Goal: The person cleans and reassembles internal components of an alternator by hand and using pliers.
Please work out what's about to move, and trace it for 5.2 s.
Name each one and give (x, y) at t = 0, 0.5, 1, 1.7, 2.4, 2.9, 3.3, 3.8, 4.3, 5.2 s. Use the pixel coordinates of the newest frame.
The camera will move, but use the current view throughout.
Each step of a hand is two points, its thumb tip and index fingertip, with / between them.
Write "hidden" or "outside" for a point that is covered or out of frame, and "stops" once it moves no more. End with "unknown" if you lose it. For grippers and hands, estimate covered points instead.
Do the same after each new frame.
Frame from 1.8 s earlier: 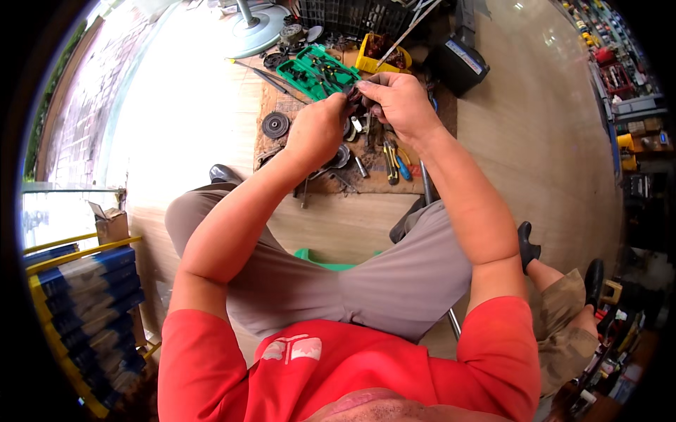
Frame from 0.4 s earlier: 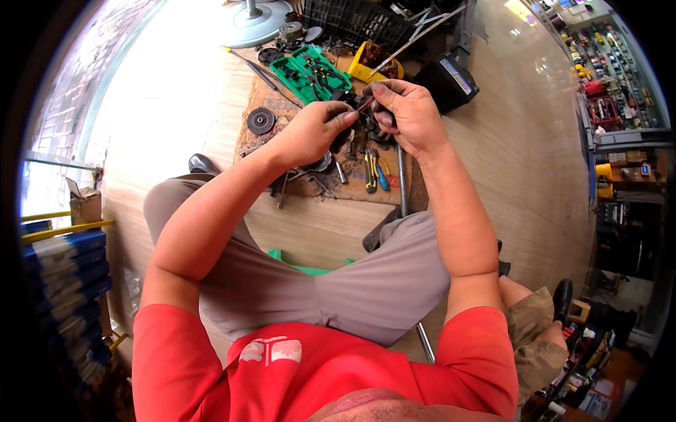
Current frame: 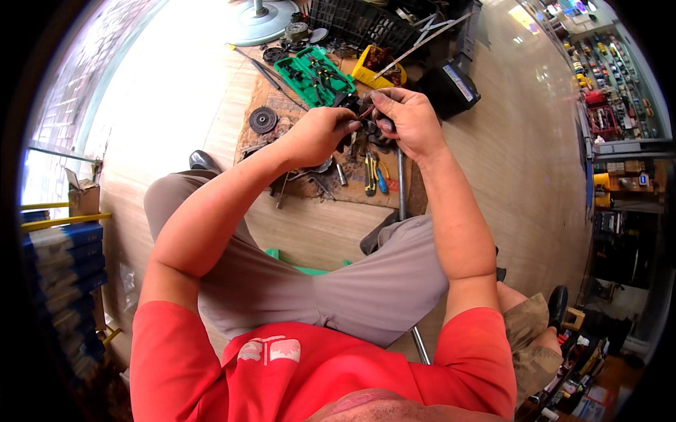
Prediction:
short reddish wire lead: (365, 112) (365, 111) (374, 109) (355, 104) (369, 111) (366, 108) (367, 112) (356, 99) (368, 112) (364, 101)
left hand: (357, 124)/(353, 125) (354, 123)/(349, 122) (365, 125)/(359, 134) (356, 110)/(356, 120) (359, 116)/(359, 113) (359, 114)/(359, 123) (360, 123)/(357, 122) (350, 102)/(349, 99) (357, 125)/(360, 123) (357, 111)/(357, 110)
right hand: (375, 93)/(370, 101) (378, 92)/(372, 100) (388, 89)/(381, 98) (363, 101)/(357, 107) (379, 113)/(378, 106) (381, 109)/(381, 100) (379, 111)/(378, 103) (370, 112)/(371, 108) (375, 110)/(374, 107) (365, 105)/(365, 105)

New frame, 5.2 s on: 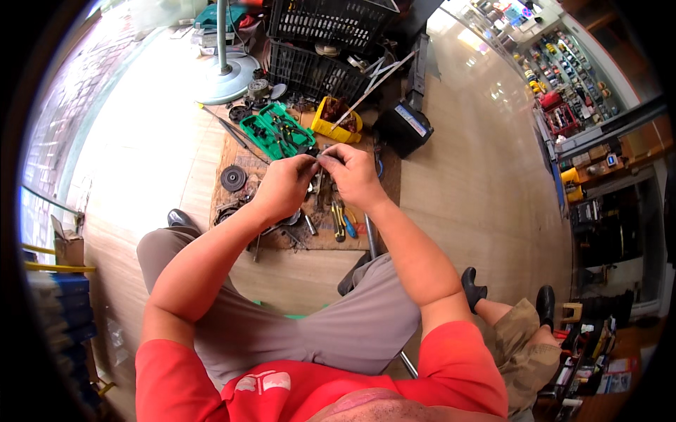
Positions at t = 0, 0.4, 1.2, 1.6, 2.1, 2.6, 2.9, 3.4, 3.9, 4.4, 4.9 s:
short reddish wire lead: (320, 156) (325, 167) (327, 160) (326, 159) (324, 158) (320, 172) (320, 162) (320, 164) stops
left hand: (314, 166)/(315, 165) (320, 172)/(325, 181) (318, 174)/(316, 172) (318, 173)/(314, 175) (314, 171)/(311, 167) (315, 182)/(313, 182) (315, 174)/(318, 182) (318, 174)/(316, 180) (323, 171)/(324, 178) (320, 174)/(313, 175) (321, 177)/(324, 182)
right hand: (321, 159)/(321, 159) (328, 163)/(327, 161) (336, 148)/(333, 153) (338, 146)/(335, 153) (335, 144)/(333, 151) (320, 168)/(318, 168) (329, 157)/(322, 163) (327, 158)/(325, 163) (329, 158)/(326, 159) (326, 158)/(324, 164) (327, 162)/(323, 163)

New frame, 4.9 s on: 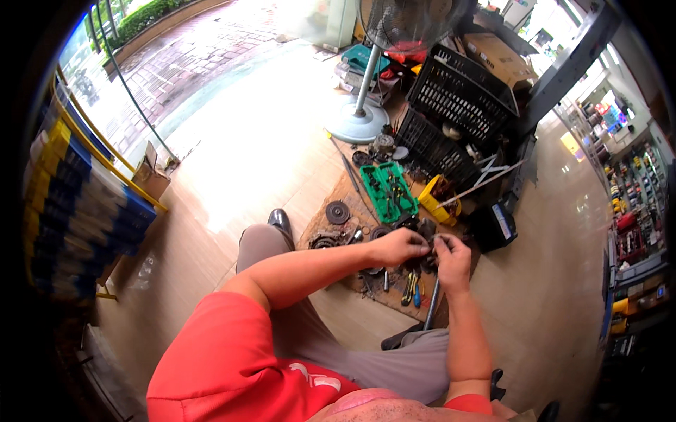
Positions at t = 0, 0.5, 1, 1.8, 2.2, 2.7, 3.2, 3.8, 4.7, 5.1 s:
short reddish wire lead: (433, 243) (426, 259) (423, 246) (424, 239) (422, 239) (422, 235) (419, 234) (417, 234) (418, 233) (422, 231)
left hand: (428, 250)/(427, 254) (417, 267)/(417, 263) (415, 254)/(412, 254) (411, 253)/(410, 248) (417, 247)/(414, 246) (417, 241)/(418, 239) (416, 242)/(414, 247) (414, 240)/(411, 239) (414, 242)/(409, 237) (418, 240)/(413, 243)
right hand: (436, 240)/(432, 239) (431, 256)/(429, 260) (428, 244)/(425, 245) (432, 237)/(431, 235) (427, 237)/(426, 236) (425, 230)/(426, 231) (422, 235)/(420, 232) (421, 231)/(416, 233) stops

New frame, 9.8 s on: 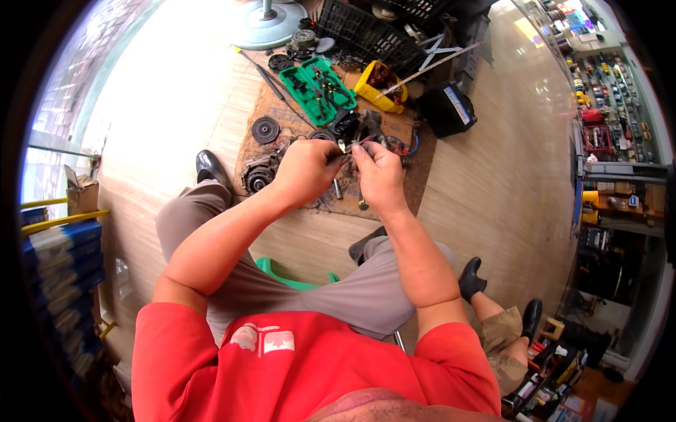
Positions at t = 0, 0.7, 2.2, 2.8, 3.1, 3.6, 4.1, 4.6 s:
short reddish wire lead: (359, 143) (360, 141) (362, 139) (364, 139) (361, 138) (355, 143) (342, 147) (342, 130)
left hand: (345, 160)/(339, 154) (344, 153)/(340, 149) (344, 157)/(338, 157) (349, 154)/(355, 167) (351, 158)/(350, 166) (343, 161)/(340, 156) (336, 158)/(334, 152) (334, 143)/(334, 135)
right hand: (354, 148)/(350, 156) (355, 146)/(351, 148) (354, 146)/(353, 144) (360, 147)/(353, 149) (354, 147)/(354, 147) (351, 151)/(352, 151) (352, 154)/(353, 156) (360, 144)/(360, 139)

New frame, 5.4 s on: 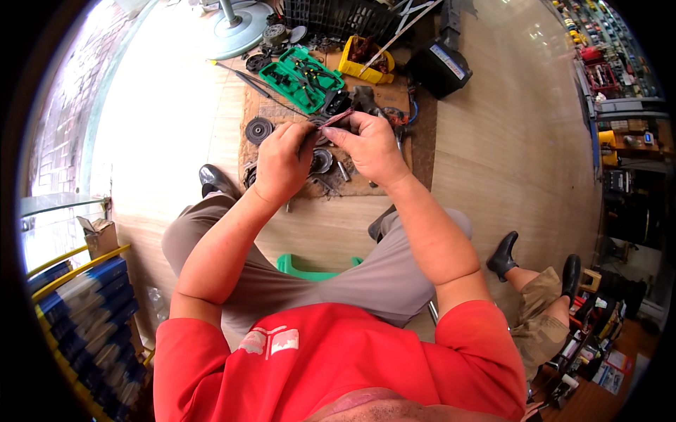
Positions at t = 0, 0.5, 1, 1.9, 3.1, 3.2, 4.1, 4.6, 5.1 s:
left hand: (315, 136)/(314, 128) (321, 141)/(320, 143) (320, 142)/(317, 144) (319, 138)/(314, 134) (324, 145)/(322, 140) stops

